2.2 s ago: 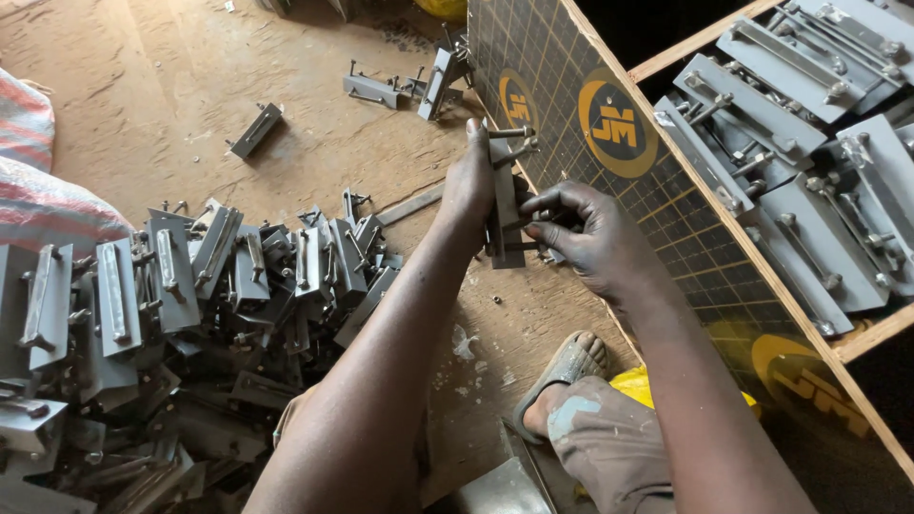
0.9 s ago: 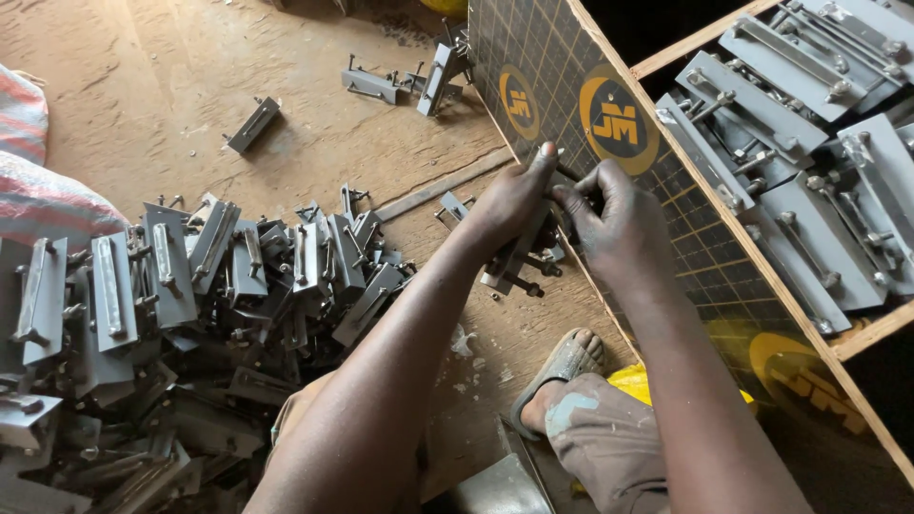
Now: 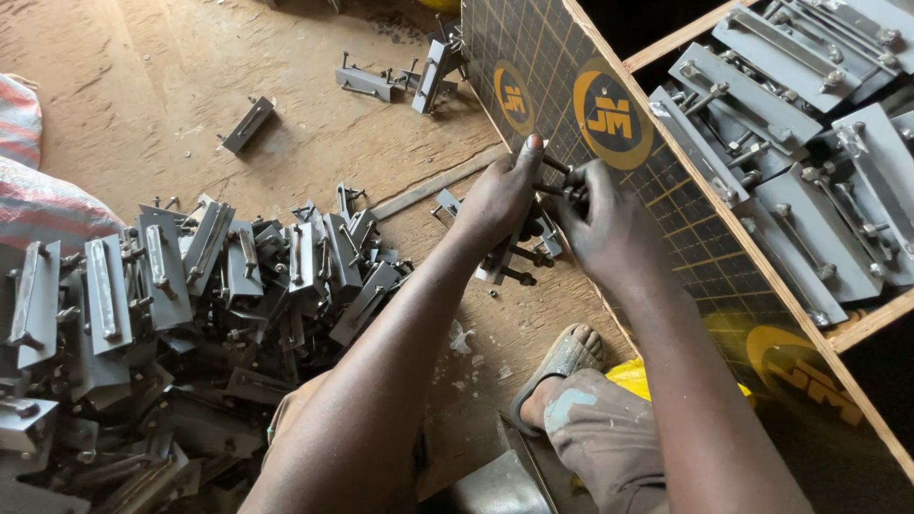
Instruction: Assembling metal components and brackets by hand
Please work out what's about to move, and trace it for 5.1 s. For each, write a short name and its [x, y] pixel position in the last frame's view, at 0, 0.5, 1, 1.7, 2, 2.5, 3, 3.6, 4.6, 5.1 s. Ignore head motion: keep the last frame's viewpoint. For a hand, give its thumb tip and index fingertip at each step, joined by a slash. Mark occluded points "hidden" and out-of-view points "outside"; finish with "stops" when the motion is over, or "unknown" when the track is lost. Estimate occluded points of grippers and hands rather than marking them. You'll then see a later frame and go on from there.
gray metal bracket with bolts: [510, 231] [508, 231] [509, 232] [530, 217] [529, 217] [529, 221] [529, 223] [491, 190] [493, 190] [500, 197]
left hand: [540, 133]/[537, 177] [544, 133]/[543, 178] [542, 136]/[536, 173] [547, 124]/[561, 173] [539, 120]/[559, 172] [529, 115]/[557, 167] [520, 116]/[554, 168] [437, 119]/[492, 138] [439, 121]/[483, 137] [505, 129]/[491, 158]
right hand: [559, 202]/[566, 199] [562, 196]/[570, 216] [565, 206]/[573, 202] [591, 162]/[597, 160] [593, 163]/[598, 158] [586, 168]/[594, 180] [580, 177]/[590, 174] [552, 193]/[558, 213] [525, 230]/[525, 223] [547, 249]/[553, 240]

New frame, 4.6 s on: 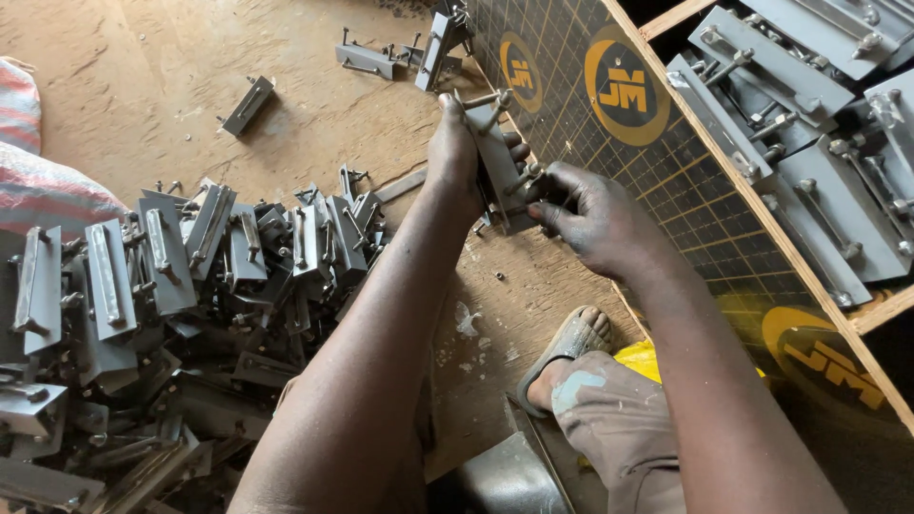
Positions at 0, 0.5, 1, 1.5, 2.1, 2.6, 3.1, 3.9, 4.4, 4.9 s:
gray metal bracket with bolts: [498, 168] [506, 176] [518, 296] [530, 346] stops
gray metal bracket with bolts: [460, 185] [460, 185] [460, 185] [460, 185] [452, 179] [503, 117] [565, 183] [446, 121] [495, 158] [497, 165]
left hand: [441, 95]/[487, 112] [511, 103]/[496, 134] [554, 282]/[521, 265] [505, 266]/[494, 253] [483, 223]/[481, 215] [494, 93]/[493, 100] [575, 110]/[526, 142] [487, 64]/[468, 105] [460, 74]/[487, 116] [461, 77]/[484, 117]
right hand: [532, 210]/[532, 203] [555, 230]/[560, 220] [560, 215]/[566, 208] [545, 279]/[551, 254] unknown

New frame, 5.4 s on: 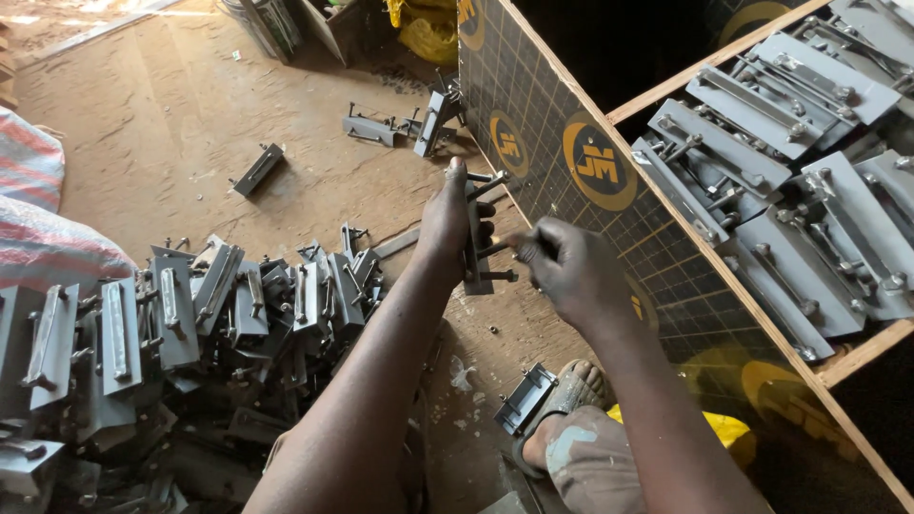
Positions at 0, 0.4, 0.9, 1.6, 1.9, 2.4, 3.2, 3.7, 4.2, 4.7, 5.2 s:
gray metal bracket with bolts: [476, 237] [475, 239] [474, 238] [475, 239] [479, 231] [470, 212] [471, 214] stops
left hand: [453, 156]/[471, 188] [461, 155]/[477, 188] [460, 155]/[475, 189] [463, 156]/[476, 191] [442, 156]/[469, 183] [429, 157]/[467, 179] stops
right hand: [512, 248]/[519, 242] [517, 246]/[528, 238] [521, 245]/[529, 260] [506, 256]/[518, 241] [505, 257]/[516, 251] [515, 235]/[520, 234] [508, 253]/[515, 242] [505, 248]/[516, 253] [502, 247]/[516, 258] [504, 247]/[516, 247] [508, 244]/[519, 255]

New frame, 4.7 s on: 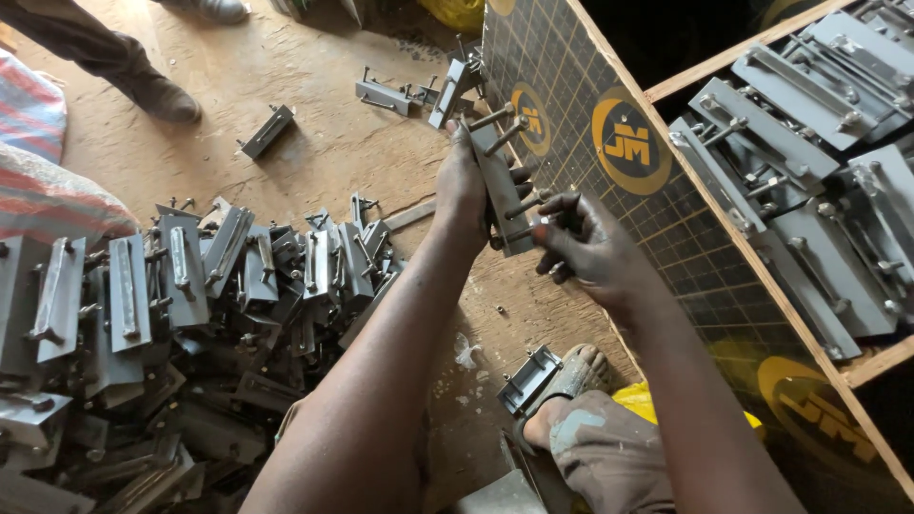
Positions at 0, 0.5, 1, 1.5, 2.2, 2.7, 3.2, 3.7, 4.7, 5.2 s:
gray metal bracket with bolts: [500, 188] [504, 192] [504, 191] [525, 223] [534, 239] stops
left hand: [452, 122]/[494, 147] [454, 121]/[495, 146] [458, 118]/[497, 143] [528, 136]/[546, 182] [552, 162]/[557, 204] [546, 158]/[549, 193] [542, 159]/[549, 195] [543, 156]/[549, 189] [546, 159]/[548, 193] [555, 161]/[557, 199]
right hand: [538, 224]/[549, 224] [542, 221]/[551, 234] [534, 233]/[542, 240] [588, 196]/[588, 197] [583, 209]/[597, 209] [578, 205]/[600, 208] [587, 216]/[598, 206] [581, 210]/[599, 205] [582, 213]/[597, 212] [586, 220]/[598, 214]

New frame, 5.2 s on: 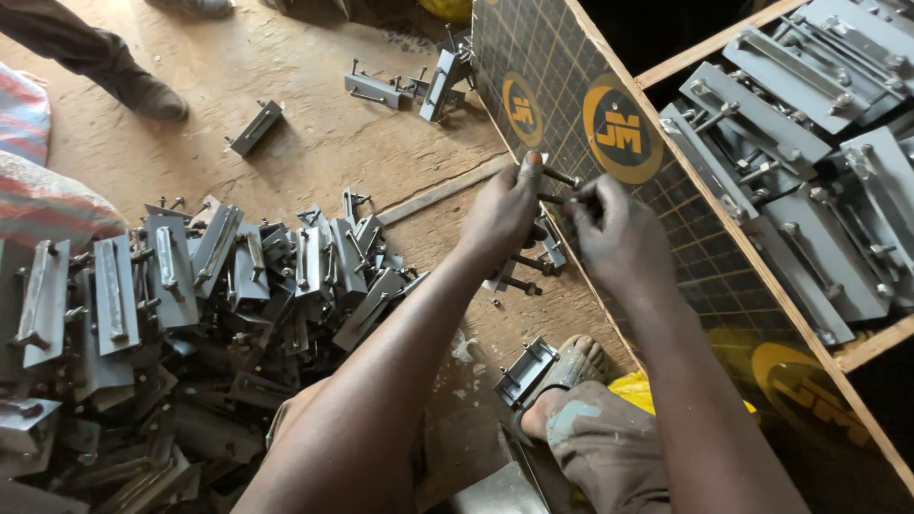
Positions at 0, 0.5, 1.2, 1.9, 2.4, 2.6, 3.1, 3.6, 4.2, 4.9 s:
left hand: [541, 152]/[545, 190] [555, 165]/[557, 201] [557, 159]/[560, 189] stops
right hand: [575, 211]/[586, 205] [594, 195]/[595, 202] [595, 190]/[602, 207] [562, 217]/[589, 187] [569, 222]/[594, 183] [563, 221]/[594, 198] [569, 218]/[590, 193] [557, 225]/[587, 203] [558, 225]/[578, 210] [589, 196]/[587, 208]

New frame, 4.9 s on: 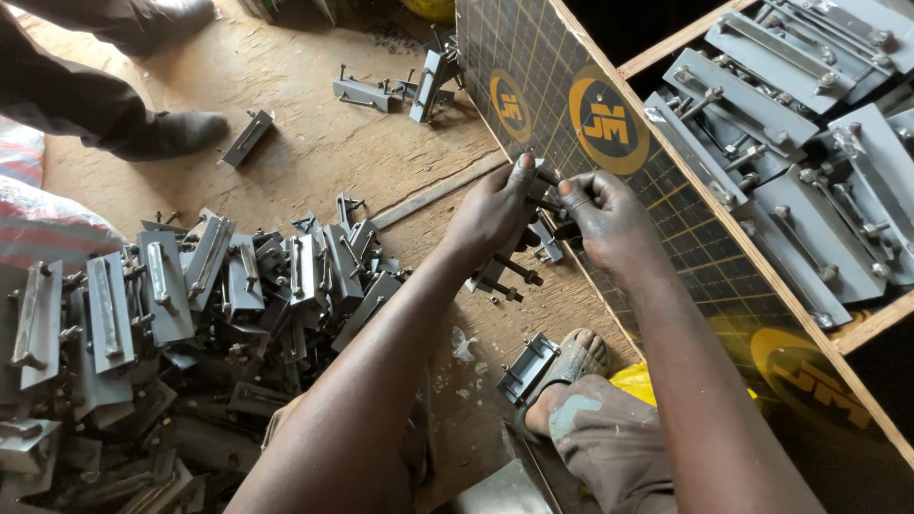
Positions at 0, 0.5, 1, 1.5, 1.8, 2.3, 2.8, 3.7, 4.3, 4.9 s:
left hand: [531, 153]/[537, 184] [538, 157]/[543, 185] [534, 155]/[540, 185] [533, 155]/[537, 184] [532, 156]/[538, 189] [533, 155]/[537, 189] [533, 158]/[535, 191] [536, 161]/[538, 196] [531, 154]/[534, 189] [513, 147]/[521, 184]
right hand: [573, 189]/[572, 201] [564, 191]/[577, 203] [573, 185]/[575, 207] [562, 190]/[578, 195] [571, 181]/[574, 206] [555, 195]/[572, 196] [569, 188]/[572, 207] [555, 203]/[562, 211] [572, 184]/[576, 192] [551, 208]/[565, 198]

